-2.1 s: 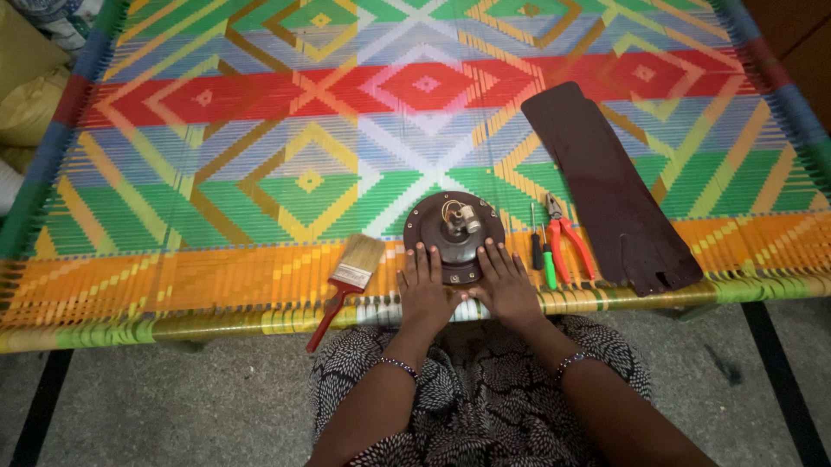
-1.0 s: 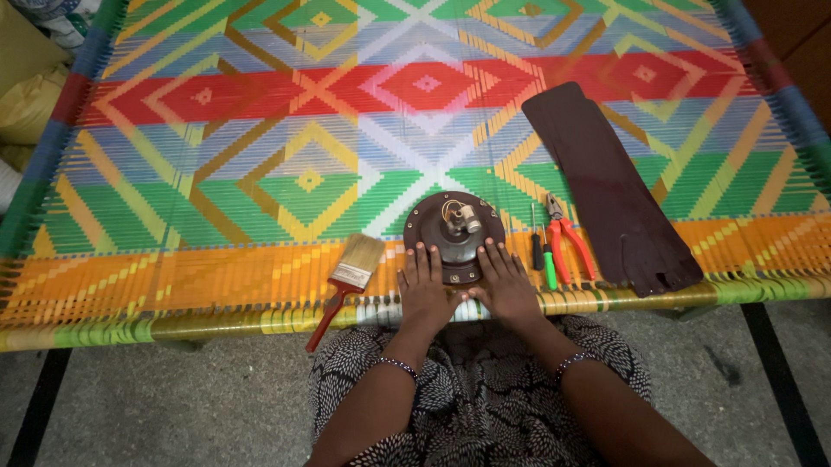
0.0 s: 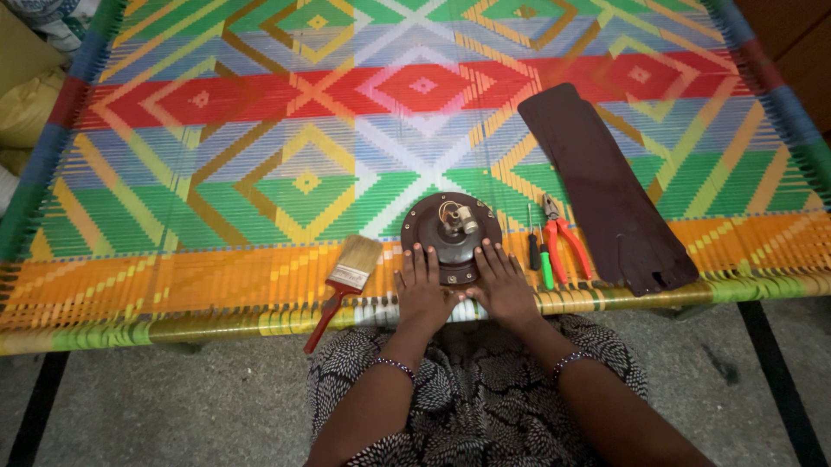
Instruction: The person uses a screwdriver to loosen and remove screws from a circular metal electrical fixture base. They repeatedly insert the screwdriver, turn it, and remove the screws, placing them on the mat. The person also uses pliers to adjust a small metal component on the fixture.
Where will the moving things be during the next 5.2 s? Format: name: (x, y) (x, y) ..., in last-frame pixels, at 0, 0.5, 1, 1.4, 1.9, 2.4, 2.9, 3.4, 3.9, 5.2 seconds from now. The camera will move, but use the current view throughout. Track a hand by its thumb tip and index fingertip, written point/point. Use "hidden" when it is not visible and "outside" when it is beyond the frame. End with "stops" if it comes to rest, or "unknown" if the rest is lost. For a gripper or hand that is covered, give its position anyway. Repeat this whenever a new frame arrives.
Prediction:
left hand: (465, 296)/(428, 247) (464, 296)/(428, 247) (464, 298)/(424, 246) (458, 297)/(421, 252) (458, 297)/(420, 253) (474, 313)/(447, 271) (402, 253)/(391, 238) (409, 268)/(404, 260) (406, 273)/(411, 266) (423, 280)/(418, 271)
right hand: (465, 290)/(480, 247) (466, 290)/(481, 247) (467, 291)/(482, 248) (469, 291)/(484, 249) (470, 288)/(482, 250) (478, 276)/(494, 243) (467, 244)/(477, 221) (455, 222)/(461, 218) (458, 229)/(458, 214) (561, 239)/(583, 226)

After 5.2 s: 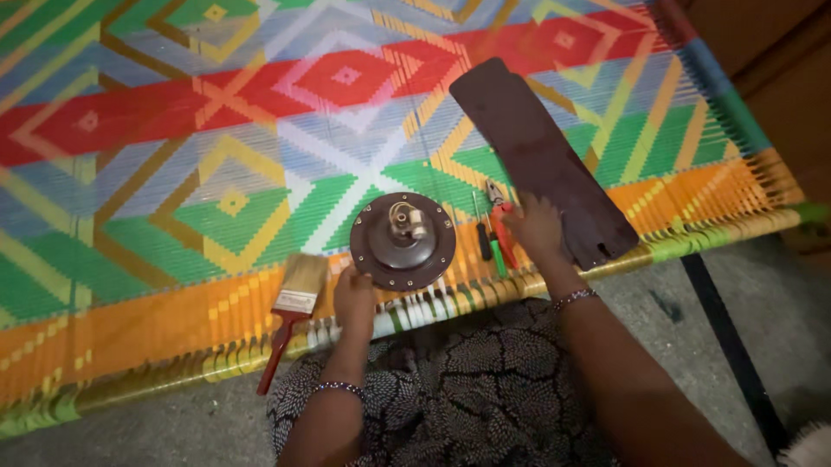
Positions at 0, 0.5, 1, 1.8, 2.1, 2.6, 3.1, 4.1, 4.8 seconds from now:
stack of dark brown fan blades: (543, 162) (543, 162) (526, 158) (532, 150) (532, 150) (528, 173) (528, 194) (510, 187) (510, 187)
black-handled screwdriver: (482, 233) (482, 233) (482, 233) (482, 233) (482, 233) (482, 233) (482, 233) (461, 251) (521, 197)
right hand: (501, 213)/(520, 196) (475, 230)/(498, 199) (524, 206)/(581, 171) (549, 204)/(595, 176) (554, 194)/(583, 187) (556, 211)/(560, 201) (562, 245)/(571, 235) (480, 246)/(463, 240) (509, 210)/(512, 206)

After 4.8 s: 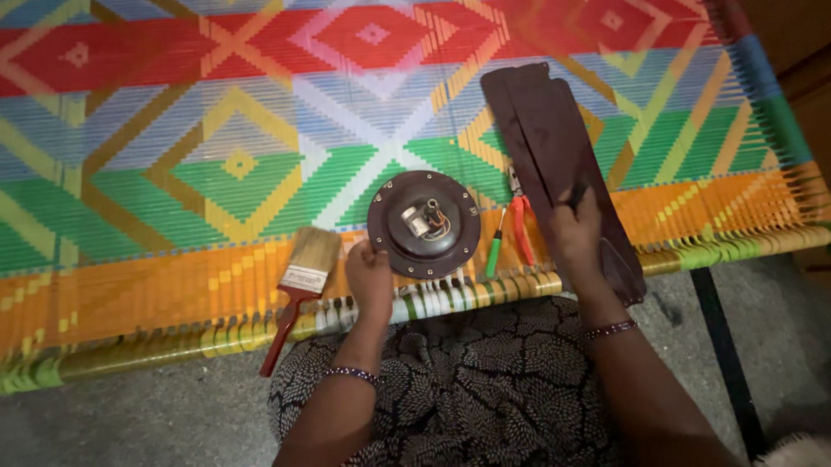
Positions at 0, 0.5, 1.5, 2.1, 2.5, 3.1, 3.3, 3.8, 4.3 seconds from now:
black-handled screwdriver: (575, 197) (505, 224) (507, 224) (473, 243) (472, 231) (504, 229) (503, 231) (525, 221) (490, 220)
green-handled screwdriver: (495, 249) (495, 249) (495, 249) (486, 248) (478, 248) (479, 244) (480, 241) (482, 232) (482, 232)
left hand: (383, 254)/(378, 249) (382, 251)/(377, 240) (387, 263)/(377, 268) (379, 252)/(371, 240) (376, 254)/(361, 241) (376, 252)/(366, 240) (377, 254)/(369, 241) (376, 257)/(368, 244) (396, 265)/(381, 251)
right hand: (548, 202)/(553, 198) (505, 232)/(517, 231) (518, 233)/(525, 231) (456, 273)/(481, 242) (470, 254)/(487, 229) (516, 249)/(526, 230) (513, 248)/(523, 232) (502, 210)/(521, 220) (480, 231)/(496, 189)

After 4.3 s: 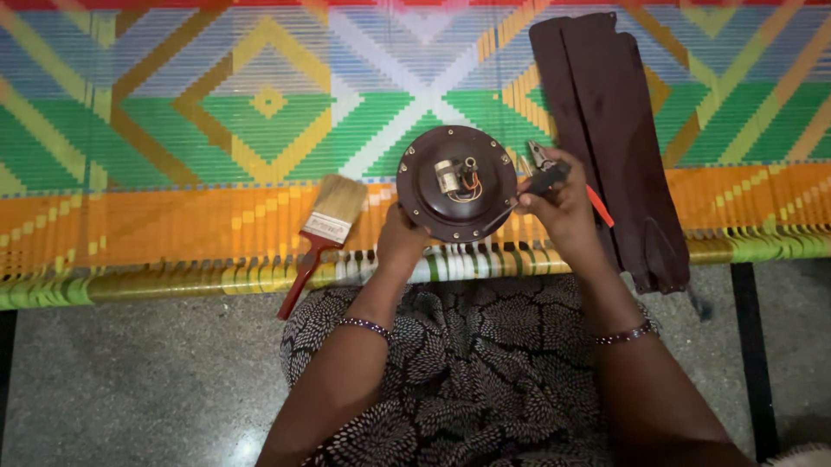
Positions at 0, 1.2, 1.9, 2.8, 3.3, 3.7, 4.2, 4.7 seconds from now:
black-handled screwdriver: (535, 185) (505, 215) (505, 215) (511, 208) (511, 208) (505, 202) stops
red-handled paintbrush: (323, 237) (327, 233) (304, 243) stops
left hand: (428, 223)/(415, 208) (327, 225)/(301, 208) (398, 191)/(375, 168) (442, 214)/(425, 161) (443, 214)/(426, 160) (439, 211)/(424, 159) (462, 255)/(450, 223) (457, 232)/(470, 223)
right hand: (523, 197)/(546, 153) (490, 221)/(510, 191) (499, 216)/(502, 201) (513, 205)/(514, 193) (510, 204)/(512, 191) (517, 200)/(517, 185) (517, 194)/(514, 178) (519, 195)/(514, 179)

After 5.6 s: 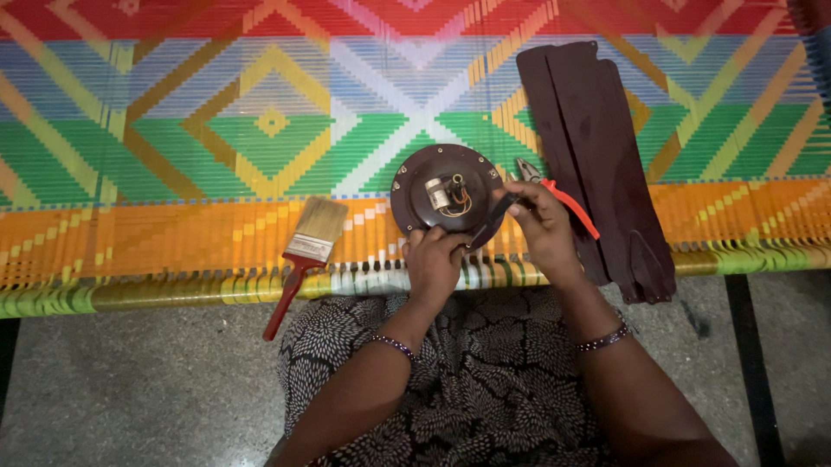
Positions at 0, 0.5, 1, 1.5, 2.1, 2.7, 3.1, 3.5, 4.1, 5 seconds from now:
right hand: (509, 207)/(505, 189) (506, 210)/(506, 187) (503, 209)/(501, 186) (503, 212)/(500, 197) (490, 222)/(493, 201) (490, 223)/(488, 204) (489, 224)/(486, 209) (489, 223)/(487, 205) (494, 225)/(492, 214) (483, 235)/(485, 209)

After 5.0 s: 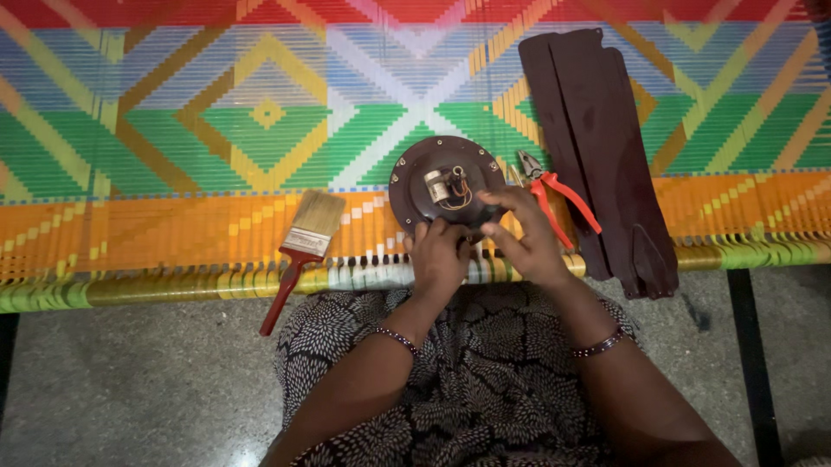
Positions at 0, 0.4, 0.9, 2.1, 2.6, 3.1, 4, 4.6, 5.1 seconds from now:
black-handled screwdriver: (490, 215) (490, 220) (487, 220) (542, 203) (539, 200) (521, 205) (485, 221) (469, 232) (467, 229)
left hand: (466, 247)/(466, 235) (471, 246)/(463, 234) (473, 244)/(467, 234) (352, 174)/(359, 168) (350, 181)/(350, 179) (369, 196)/(363, 187) (441, 243)/(451, 237) stops
right hand: (485, 228)/(488, 201) (490, 227)/(484, 207) (484, 224)/(480, 209) (572, 178)/(583, 161) (569, 178)/(579, 159) (537, 191)/(546, 169) (481, 225)/(479, 205) (468, 247)/(459, 224) (468, 241)/(466, 224)

